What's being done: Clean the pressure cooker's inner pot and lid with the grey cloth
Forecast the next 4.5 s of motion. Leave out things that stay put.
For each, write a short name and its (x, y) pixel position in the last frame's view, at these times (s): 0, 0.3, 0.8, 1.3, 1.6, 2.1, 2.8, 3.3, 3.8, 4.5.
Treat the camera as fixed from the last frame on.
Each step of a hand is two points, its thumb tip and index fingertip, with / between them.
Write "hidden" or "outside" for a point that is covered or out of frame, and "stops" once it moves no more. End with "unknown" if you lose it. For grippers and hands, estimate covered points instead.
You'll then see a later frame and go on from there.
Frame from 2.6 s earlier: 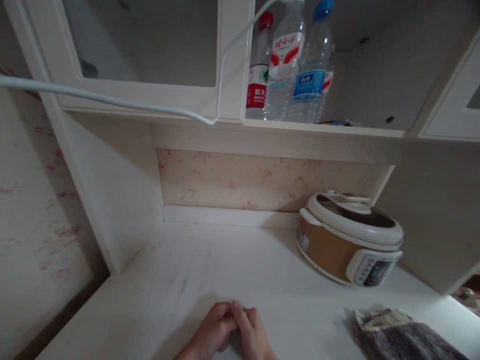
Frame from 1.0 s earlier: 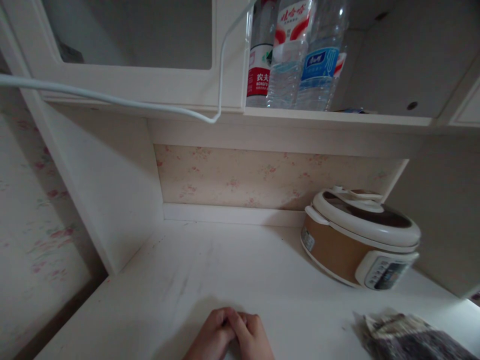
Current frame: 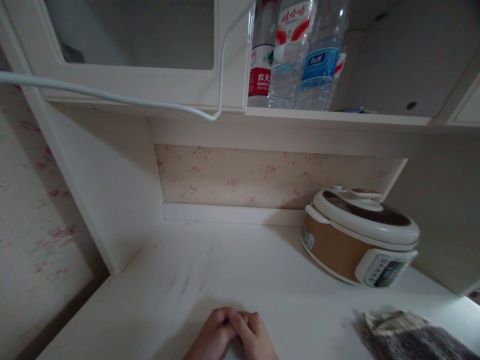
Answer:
gold and white pressure cooker body: (353, 253) (353, 253) (353, 253) (353, 253) (353, 253) (353, 253) (353, 253) (353, 253) (358, 252) (338, 256)
left hand: (251, 315)/(243, 341) (249, 319)/(241, 337) (247, 318)/(239, 334) (248, 319)/(240, 336) (248, 318)/(240, 335) (247, 318)/(238, 334) (246, 317)/(236, 333) (235, 276)/(226, 289) (323, 229)/(329, 216) (299, 220)/(305, 215)
right hand: (231, 309)/(226, 335) (230, 308)/(224, 335) (229, 308)/(224, 334) (229, 308)/(224, 336) (230, 308)/(224, 332) (229, 308)/(224, 335) (229, 307)/(222, 335) (254, 283)/(253, 310) unknown

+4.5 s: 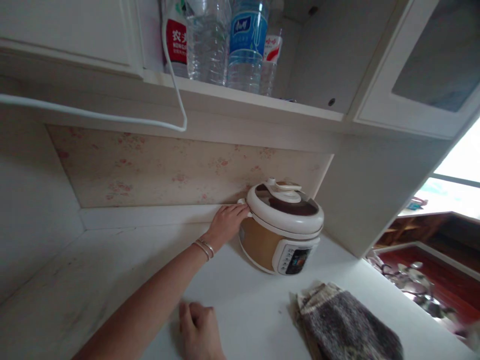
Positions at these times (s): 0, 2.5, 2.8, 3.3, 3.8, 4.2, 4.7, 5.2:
gold and white pressure cooker body: (277, 246) (69, 274) stops
grey patterned cloth: (345, 325) (270, 308) (145, 342) outside stops
left hand: (242, 216)/(249, 210) outside outside (140, 348)/outside (176, 324)/(164, 341) (175, 325)/(162, 341) (177, 322)/(164, 340) (179, 319)/(167, 338)
right hand: (183, 301)/(182, 333) (279, 321)/(279, 313) (145, 359)/(152, 334) (162, 324)/(157, 328) (193, 306)/(188, 308) (188, 313)/(180, 318) (182, 320)/(175, 328) (181, 327)/(172, 334)

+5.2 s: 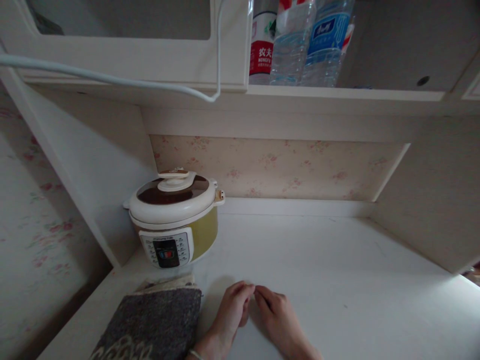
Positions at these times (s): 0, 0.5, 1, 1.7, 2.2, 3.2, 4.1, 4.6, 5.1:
right hand: (256, 291)/(247, 296) (256, 294)/(247, 300) (255, 294)/(246, 297) (255, 296)/(246, 301) (255, 296)/(248, 305) stops

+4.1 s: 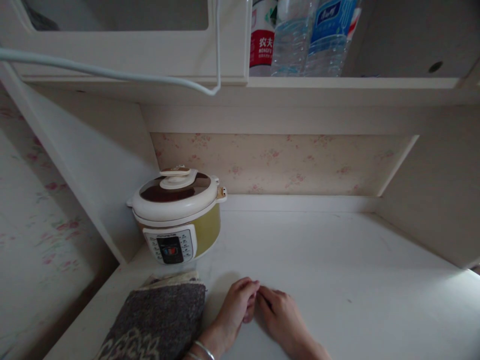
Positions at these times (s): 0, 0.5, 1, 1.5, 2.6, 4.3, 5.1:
left hand: (262, 282)/(252, 294) (261, 281)/(252, 294) (261, 281)/(252, 293) (262, 281)/(252, 294) (262, 282)/(252, 294) (137, 212)/(141, 220) unknown
right hand: (259, 294)/(252, 303) (258, 295)/(252, 303) (259, 296)/(252, 303) (259, 296)/(252, 305) (260, 297)/(253, 306) (264, 286)/(259, 275) (251, 289)/(250, 274)

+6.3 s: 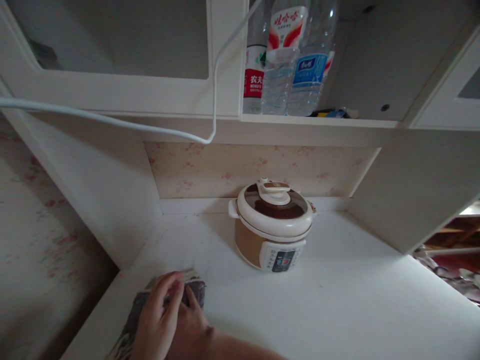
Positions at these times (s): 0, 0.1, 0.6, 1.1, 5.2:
grey patterned cloth: (161, 310) (192, 302) (283, 314) (308, 321) (308, 321)
left hand: (181, 284)/(183, 275) (190, 289)/(192, 282) (245, 284)/(248, 279) (253, 267)/(254, 256) (252, 196)/(253, 192)
right hand: (151, 359)/(148, 315) (175, 339)/(171, 316) (306, 357)/(276, 313) (298, 260)/(289, 258) (304, 180)/(304, 189)

